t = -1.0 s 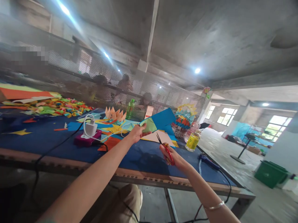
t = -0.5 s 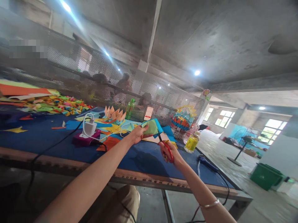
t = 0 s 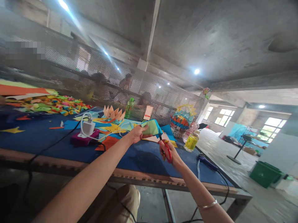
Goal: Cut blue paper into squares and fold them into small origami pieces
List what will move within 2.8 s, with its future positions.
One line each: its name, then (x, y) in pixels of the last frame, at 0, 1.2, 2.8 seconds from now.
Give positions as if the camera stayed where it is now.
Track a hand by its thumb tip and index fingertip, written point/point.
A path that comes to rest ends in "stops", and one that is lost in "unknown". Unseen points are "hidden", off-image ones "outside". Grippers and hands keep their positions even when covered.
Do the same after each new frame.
red and yellow handled scissors: (165, 147) (168, 143) (167, 154)
left hand: (150, 126)/(152, 124) (156, 130)/(155, 128) (155, 134)/(149, 130)
right hand: (160, 140)/(159, 144) (162, 136)/(169, 139) (164, 143)/(161, 150)

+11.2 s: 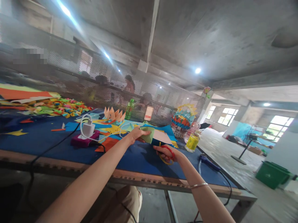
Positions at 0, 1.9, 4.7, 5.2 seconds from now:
long blue paper sheet: (158, 142) (157, 141) (165, 131) (163, 132)

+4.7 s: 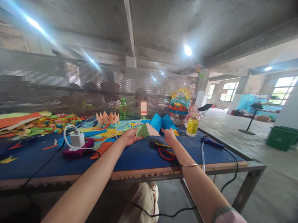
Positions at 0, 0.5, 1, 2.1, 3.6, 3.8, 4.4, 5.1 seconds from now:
light green paper square: (143, 131) (144, 130) (146, 134) (142, 133) (146, 131) (146, 132) (145, 132) (150, 134)
long blue paper sheet: (161, 123) (159, 124) (157, 125) hidden (156, 129) (155, 129) (155, 130) (160, 131)
left hand: (140, 126)/(143, 127) (139, 128)/(144, 126) (146, 132)/(147, 132) (141, 128)/(140, 125) (142, 125)/(142, 128) (143, 127)/(143, 128) (142, 126)/(142, 126) (148, 128)/(148, 128)

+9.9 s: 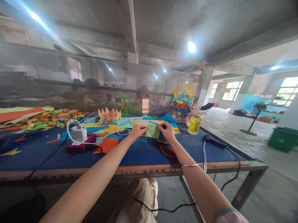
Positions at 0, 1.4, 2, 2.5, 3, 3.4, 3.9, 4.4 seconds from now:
red and yellow handled scissors: (166, 148) (166, 148) (166, 148) (166, 148) (162, 145) (157, 131) (152, 130) (151, 131)
light green paper square: (153, 130) (150, 125) (148, 127) (146, 125) (142, 123) (135, 121) (134, 119) (133, 117)
long blue paper sheet: (160, 126) (161, 122) (158, 124) (155, 122) (152, 120) (141, 115) (141, 113) (141, 110)
left hand: (150, 127)/(149, 128) (145, 122)/(146, 123) (146, 122)/(148, 122) (142, 118)/(143, 119) (137, 117)/(140, 117) (129, 116)/(131, 117) unknown
right hand: (158, 124)/(159, 125) (157, 125)/(157, 124) (155, 128)/(155, 128) (160, 131)/(160, 130) (165, 149)/(161, 141) (153, 128)/(155, 130) (149, 124)/(148, 129) (146, 128)/(147, 132)

